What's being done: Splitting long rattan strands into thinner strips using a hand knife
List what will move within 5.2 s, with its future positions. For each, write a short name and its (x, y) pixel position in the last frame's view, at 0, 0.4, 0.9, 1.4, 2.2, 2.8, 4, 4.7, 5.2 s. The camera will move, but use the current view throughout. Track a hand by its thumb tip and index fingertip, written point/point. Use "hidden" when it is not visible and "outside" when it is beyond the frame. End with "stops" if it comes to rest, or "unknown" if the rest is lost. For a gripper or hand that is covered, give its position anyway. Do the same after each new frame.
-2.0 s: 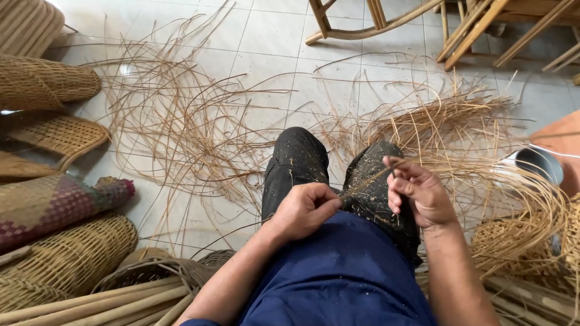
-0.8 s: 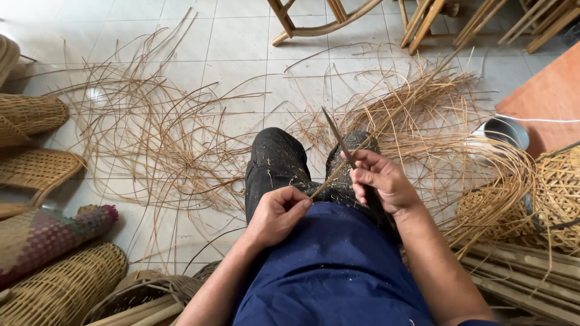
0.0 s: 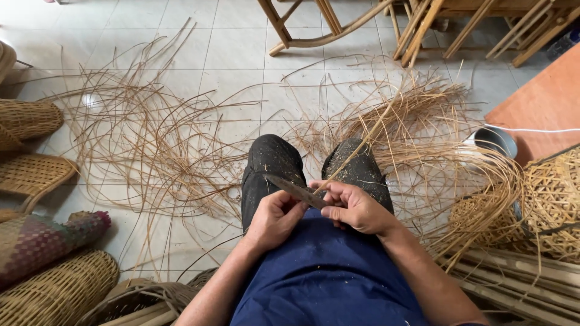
knife with black handle: (317, 202) (345, 170) (409, 158) (319, 193) (356, 177) (332, 173) (373, 160) (378, 143) (328, 168)
long rattan strand: (337, 171) (333, 180) (300, 185) (334, 167) (327, 164) (332, 163) (343, 155) (349, 141) (340, 140)
left hand: (308, 205)/(309, 207) (306, 210)/(310, 210) (283, 206)/(287, 205) (306, 198)/(307, 200) (302, 195)/(306, 195) (311, 195)/(316, 192) (316, 184)/(322, 179) (312, 169)/(317, 167) (320, 159)/(326, 158)
right hand: (323, 212)/(313, 189) (348, 180)/(344, 165) (412, 131)/(407, 114) (329, 199)/(315, 176) (348, 174)/(334, 151) (338, 181)/(330, 165) (371, 149)/(363, 128) (381, 136)/(372, 115) (329, 174)/(320, 142)

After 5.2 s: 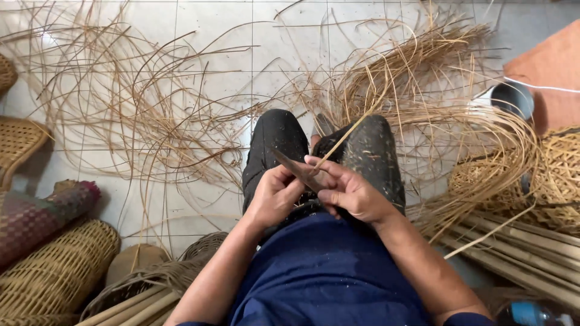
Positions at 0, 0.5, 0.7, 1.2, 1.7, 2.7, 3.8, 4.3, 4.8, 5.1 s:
knife with black handle: (317, 187) (324, 174) (324, 180) (335, 175) (314, 187) (313, 180) (377, 166) (358, 172) (384, 145) (340, 180)
long rattan strand: (328, 156) (328, 150) (327, 155) (316, 166) (303, 156) (321, 153) (319, 158) (324, 155) (335, 153) (328, 157)
right hand: (318, 194)/(307, 158) (331, 179)/(317, 151) (331, 186)/(315, 157) (339, 171)/(318, 152) (322, 196)/(306, 163) (317, 191)/(313, 160) (373, 146)/(370, 125) (348, 163)/(336, 137) (382, 123)/(371, 102) (335, 175)/(320, 154)

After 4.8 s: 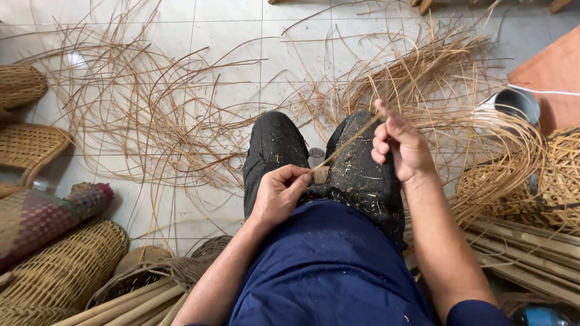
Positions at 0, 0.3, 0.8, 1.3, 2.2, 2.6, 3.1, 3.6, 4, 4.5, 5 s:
knife with black handle: (390, 143) (345, 176) (350, 171) (390, 145) (322, 170) (319, 174) (317, 171) (318, 171) (316, 170) (353, 168) (321, 181)
long rattan strand: (341, 149) (334, 153) (329, 158) (336, 148) (329, 149) stops
left hand: (310, 178)/(314, 175) (313, 179)/(317, 176) (308, 180)/(310, 180) (306, 180)/(307, 184) (312, 172)/(315, 176) (314, 176)/(316, 179) (321, 173)/(322, 175) (316, 175)/(322, 175) stops
right hand: (389, 121)/(378, 100) (341, 171)/(326, 150) (342, 165)/(329, 147) (386, 126)/(382, 101) (330, 179)/(316, 153) (327, 181)/(315, 157) (325, 181)/(316, 153) (322, 183)/(321, 162) (317, 181)/(314, 158) (345, 163)/(338, 142) (330, 192)/(318, 163)

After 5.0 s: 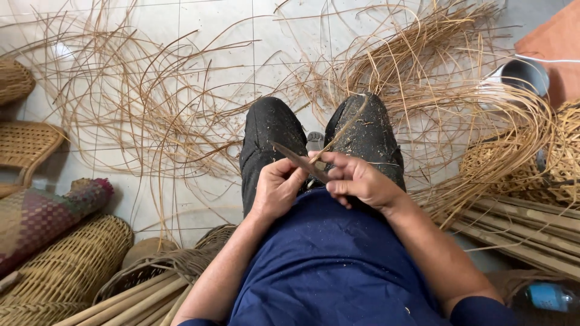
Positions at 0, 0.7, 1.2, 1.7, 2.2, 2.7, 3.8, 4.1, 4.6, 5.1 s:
knife with black handle: (321, 176) (359, 159) (371, 150) (337, 166) (321, 160) (336, 167) (318, 165) (336, 167) (321, 165) (330, 167)
left hand: (312, 166)/(315, 165) (308, 163)/(312, 165) (310, 166)/(313, 165) (307, 164)/(311, 162) (312, 168)/(316, 163) (308, 173)/(312, 175) stops
right hand: (330, 187)/(317, 158) (352, 155)/(340, 123) (364, 147)/(348, 117) (339, 170)/(320, 145) (335, 169)/(319, 146) (337, 172)/(320, 147) (333, 176)/(314, 154) (340, 171)/(318, 144) (334, 179)/(314, 154) (334, 172)/(314, 148)

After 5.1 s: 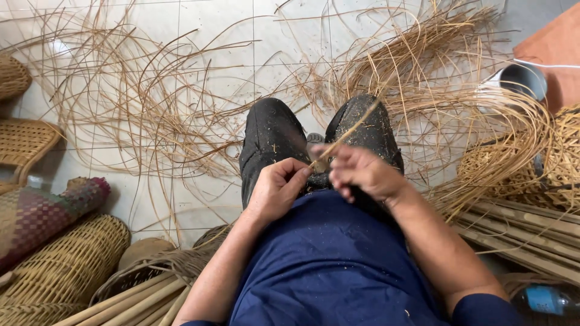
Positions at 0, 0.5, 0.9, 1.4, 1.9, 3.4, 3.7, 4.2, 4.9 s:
knife with black handle: (330, 168) (359, 158) (321, 168) (320, 163) (316, 167) (326, 156) (315, 170) (343, 153) (349, 158)
long rattan strand: (333, 147) (332, 144) (330, 145) (328, 144) (327, 143) (329, 137) (324, 141) (315, 136) (327, 143)
left hand: (308, 173)/(311, 176) (308, 173)/(313, 173) (310, 169)/(315, 171) (308, 170)/(313, 168) (313, 171)/(316, 171) (307, 170)/(311, 155) (312, 174)/(315, 166) (301, 161)/(303, 154) (306, 168)/(312, 174)
right hand: (335, 173)/(315, 149) (353, 151)/(338, 123) (331, 177)/(316, 147) (330, 176)/(317, 145) (324, 178)/(314, 148) (333, 169)/(329, 135) (321, 178)/(312, 150) (348, 162)/(341, 135) (345, 152)/(331, 125)

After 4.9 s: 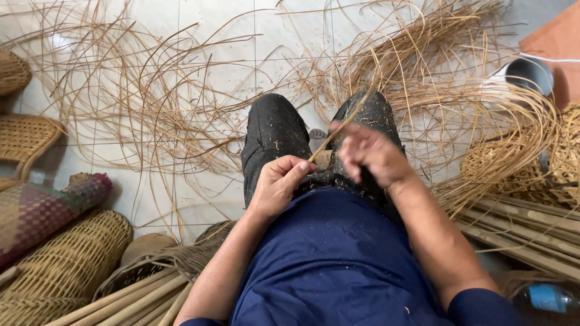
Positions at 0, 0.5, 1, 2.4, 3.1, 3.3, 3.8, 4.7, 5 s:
knife with black handle: (352, 156) (373, 141) (340, 159) (372, 146) (330, 164) (323, 165) (324, 167) (319, 164) (319, 164)
long rattan strand: (329, 140) (333, 139) (332, 141) (333, 138) (341, 143) (338, 138) (332, 138) stops
left hand: (308, 165)/(314, 172) (308, 167)/(314, 168) (306, 168)/(311, 172) (307, 170)/(313, 173) (311, 175)/(316, 178) (310, 171)/(317, 174) (324, 175)/(328, 167) (321, 167)/(324, 166) (320, 168)/(323, 167)
right hand: (347, 149)/(333, 123) (366, 127)/(357, 100) (337, 162)/(319, 137) (365, 134)/(357, 109) (338, 173)/(325, 148) (331, 177)/(318, 153) (330, 175)/(320, 146) (327, 178)/(327, 142) (325, 176)/(327, 152)

